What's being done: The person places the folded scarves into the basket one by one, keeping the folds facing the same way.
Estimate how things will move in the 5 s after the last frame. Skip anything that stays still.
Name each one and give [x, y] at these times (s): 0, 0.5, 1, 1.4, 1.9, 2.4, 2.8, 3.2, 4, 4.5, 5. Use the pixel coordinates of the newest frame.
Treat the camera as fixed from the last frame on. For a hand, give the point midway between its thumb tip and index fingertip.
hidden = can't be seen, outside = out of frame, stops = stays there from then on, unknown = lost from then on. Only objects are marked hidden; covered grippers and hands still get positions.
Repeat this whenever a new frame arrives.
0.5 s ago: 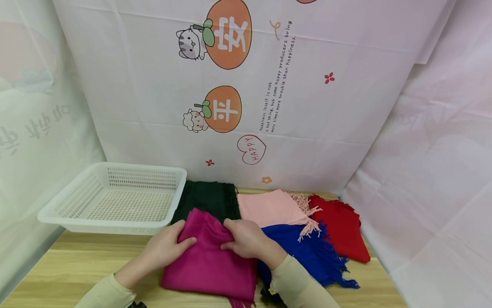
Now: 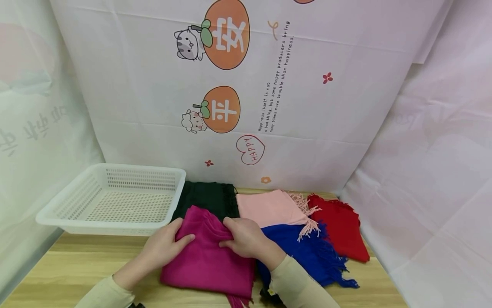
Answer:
folded magenta scarf: [208, 255] [204, 250] [197, 248] [189, 239] [182, 230] [173, 216] [167, 206] [162, 200] [153, 198] [146, 199] [142, 201]
left hand: [195, 234] [191, 231] [189, 228] [179, 221] [172, 211] [163, 198] [156, 186] [152, 179] [144, 176] [139, 179] [135, 182]
right hand: [227, 240] [225, 237] [222, 235] [215, 228] [208, 221] [201, 209] [195, 199] [191, 192] [181, 188] [174, 190] [172, 191]

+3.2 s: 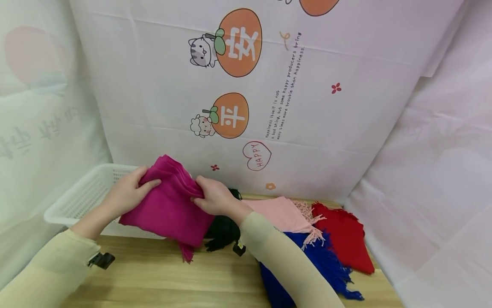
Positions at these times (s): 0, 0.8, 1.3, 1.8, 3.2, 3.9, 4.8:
folded magenta scarf: [169, 203] [160, 200] [153, 201] [149, 203] [143, 201] [137, 202] [132, 201]
left hand: [161, 181] [152, 178] [147, 181] [143, 184] [134, 182] [130, 186] [124, 188]
right hand: [198, 195] [188, 191] [181, 193] [178, 193] [169, 187] [165, 193] [165, 201]

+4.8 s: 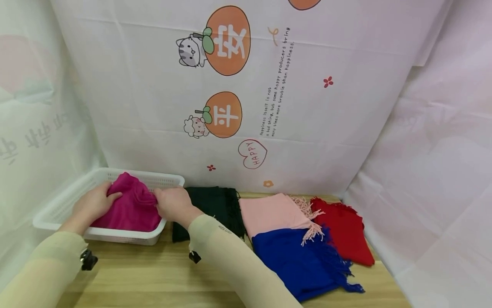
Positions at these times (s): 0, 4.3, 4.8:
right hand: [162, 203] [180, 193] [181, 193]

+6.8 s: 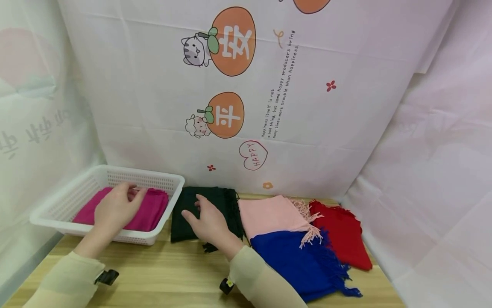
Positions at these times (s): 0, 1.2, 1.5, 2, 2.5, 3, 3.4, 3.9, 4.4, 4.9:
left hand: [147, 189] [176, 205] [180, 206] [186, 209] [194, 211] [200, 215] [208, 218] [214, 220] [222, 223] [227, 226]
right hand: [195, 203] [217, 209] [221, 212] [228, 214] [237, 215] [244, 218] [246, 218] [249, 219] [255, 219] [260, 222]

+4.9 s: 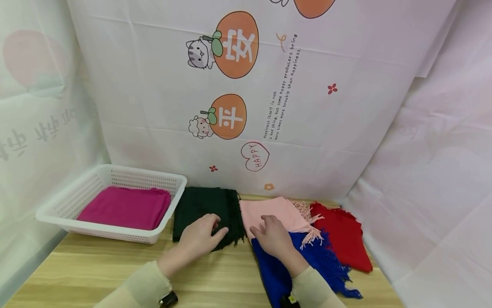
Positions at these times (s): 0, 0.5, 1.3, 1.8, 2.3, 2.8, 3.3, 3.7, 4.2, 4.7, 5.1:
left hand: [228, 226] [233, 228] [240, 235] [244, 241] [251, 247] [255, 248] [261, 250] [263, 252] [263, 255] [263, 259] [263, 260]
right hand: [261, 223] [265, 230] [271, 233] [278, 231] [287, 229] [303, 225] [309, 229] [312, 232] [314, 239] [310, 242] [309, 243]

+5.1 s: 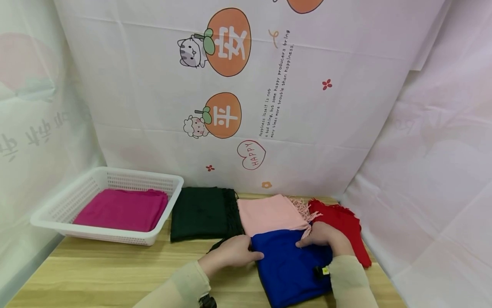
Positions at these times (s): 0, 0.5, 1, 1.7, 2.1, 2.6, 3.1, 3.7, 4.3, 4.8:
folded blue scarf: [294, 266] [294, 266] [294, 265] [294, 267] [294, 265] [293, 261] [292, 259] [288, 255] [283, 246] [279, 241]
left hand: [261, 258] [264, 254] [265, 253] [268, 260] [267, 258] [267, 252] [266, 247] [261, 242] [257, 234] [256, 228]
right hand: [307, 241] [306, 240] [307, 241] [307, 244] [307, 240] [303, 225] [301, 224] [299, 225] [298, 219] [299, 216]

